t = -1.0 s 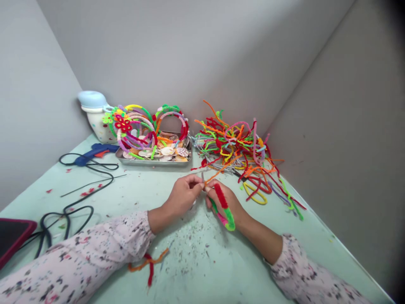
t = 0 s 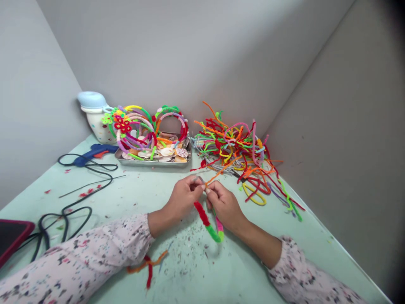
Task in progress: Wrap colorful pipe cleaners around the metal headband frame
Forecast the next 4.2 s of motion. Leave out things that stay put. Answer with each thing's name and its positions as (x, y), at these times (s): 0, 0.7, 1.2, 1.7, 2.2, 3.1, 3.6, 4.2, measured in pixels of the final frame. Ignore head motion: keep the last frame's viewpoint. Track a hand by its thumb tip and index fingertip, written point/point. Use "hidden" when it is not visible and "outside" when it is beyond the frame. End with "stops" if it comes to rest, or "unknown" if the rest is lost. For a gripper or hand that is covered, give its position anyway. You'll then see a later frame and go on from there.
left hand: (205, 187)/(204, 190) (206, 186)/(205, 189) (205, 187)/(205, 188) (205, 187)/(206, 187) (203, 186)/(203, 190) (202, 190)/(201, 189) (199, 190)/(206, 188) (198, 189)/(206, 188)

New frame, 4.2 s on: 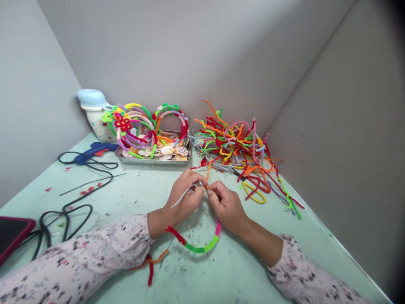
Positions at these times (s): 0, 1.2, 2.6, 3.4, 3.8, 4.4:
partly wrapped multicolor headband: (218, 228) (219, 227) (220, 224) (220, 223) (219, 221) (231, 218)
orange pipe cleaner: (209, 173) (209, 185) (210, 184) (208, 185) (208, 183) (195, 188)
left hand: (198, 187)/(207, 186) (206, 185)/(210, 183) (203, 185)/(207, 184) (204, 184)/(204, 187) (204, 183)/(205, 185) (205, 179)/(204, 180)
right hand: (209, 192)/(207, 194) (212, 191)/(209, 191) (213, 189)/(209, 188) (211, 188)/(208, 191) (212, 186)/(207, 187) (216, 183)/(212, 186)

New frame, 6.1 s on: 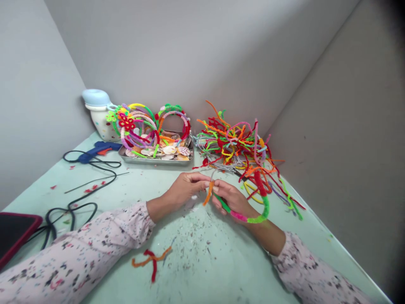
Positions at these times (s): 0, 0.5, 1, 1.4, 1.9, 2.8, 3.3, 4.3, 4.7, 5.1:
partly wrapped multicolor headband: (237, 216) (235, 217) (230, 217) (228, 218) (226, 216) (223, 223) (224, 223) (221, 226) (225, 221) (231, 221)
orange pipe cleaner: (209, 193) (217, 190) (222, 178) (220, 174) (220, 175) (219, 174) (219, 174) (218, 172) (219, 171) (215, 173)
left hand: (211, 184)/(213, 183) (211, 184)/(213, 183) (211, 183)/(212, 184) (209, 184)/(208, 185) (209, 183)/(209, 186) (208, 185)/(207, 188) (208, 184)/(208, 187) (208, 185)/(209, 188) (210, 186)/(211, 183) (205, 175)/(205, 180)

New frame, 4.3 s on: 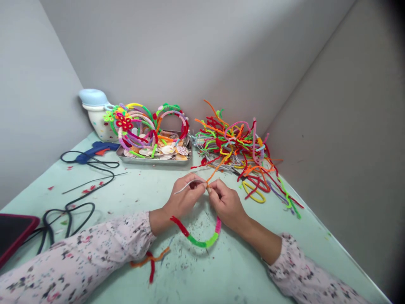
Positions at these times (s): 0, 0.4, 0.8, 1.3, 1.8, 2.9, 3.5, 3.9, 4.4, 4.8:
partly wrapped multicolor headband: (218, 225) (222, 220) (229, 220) (227, 221) (227, 222) (230, 220) stops
orange pipe cleaner: (216, 171) (217, 170) (213, 172) (209, 171) (203, 175) (205, 174) (212, 186) stops
left hand: (206, 184)/(206, 187) (208, 185)/(209, 182) (202, 174)/(203, 179) (207, 185)/(204, 189) (206, 185)/(200, 192) (208, 187)/(211, 185) (205, 186)/(212, 186) (206, 184)/(210, 184) (207, 183)/(210, 185) (209, 181)/(211, 185)
right hand: (210, 189)/(210, 193) (213, 185)/(212, 190) (213, 188)/(213, 192) (211, 188)/(212, 192) (210, 189)/(212, 193) (213, 185)/(214, 190) (214, 187)/(215, 191) (215, 186)/(216, 190) (217, 186)/(217, 190) (218, 185)/(219, 189)

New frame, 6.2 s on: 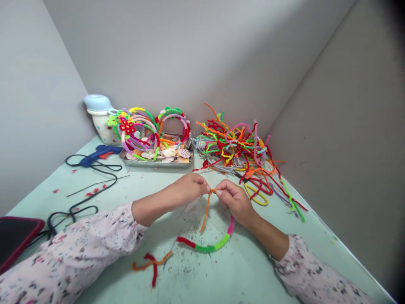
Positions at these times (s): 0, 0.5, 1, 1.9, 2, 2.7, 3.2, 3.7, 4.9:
partly wrapped multicolor headband: (231, 225) (231, 224) (230, 223) (231, 224) (231, 224) (232, 225) (232, 224) (232, 225) (235, 207)
orange pipe cleaner: (207, 209) (208, 209) (210, 208) (214, 205) (213, 203) (205, 185) (206, 186) (205, 179) (205, 173)
left hand: (209, 189)/(207, 194) (207, 189)/(209, 191) (205, 191)/(206, 187) (203, 190)/(204, 190) (203, 189)/(204, 190) (206, 190)/(203, 193) (202, 190)/(205, 192) (203, 189)/(203, 194) (206, 187)/(212, 183)
right hand: (217, 190)/(218, 194) (215, 189)/(216, 194) (214, 189)/(214, 194) (213, 190)/(215, 196) (213, 190)/(215, 196) (212, 191)/(214, 197) (213, 192)/(214, 197) (213, 192)/(214, 197) (223, 181)/(220, 186)

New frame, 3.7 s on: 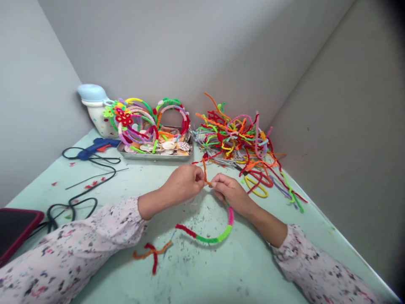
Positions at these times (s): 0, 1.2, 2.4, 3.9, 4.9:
partly wrapped multicolor headband: (231, 216) (235, 199) (235, 199) (232, 207) (232, 211)
orange pipe cleaner: (205, 171) (204, 165) (214, 161) (202, 169) (204, 164)
left hand: (203, 181)/(203, 186) (206, 179)/(211, 175) (210, 175)/(210, 174) (211, 178)/(205, 182) (211, 178)/(204, 183)
right hand: (213, 184)/(214, 189) (223, 173)/(219, 178) (221, 173)/(219, 171) (216, 179)/(210, 179) (216, 180)/(212, 182)

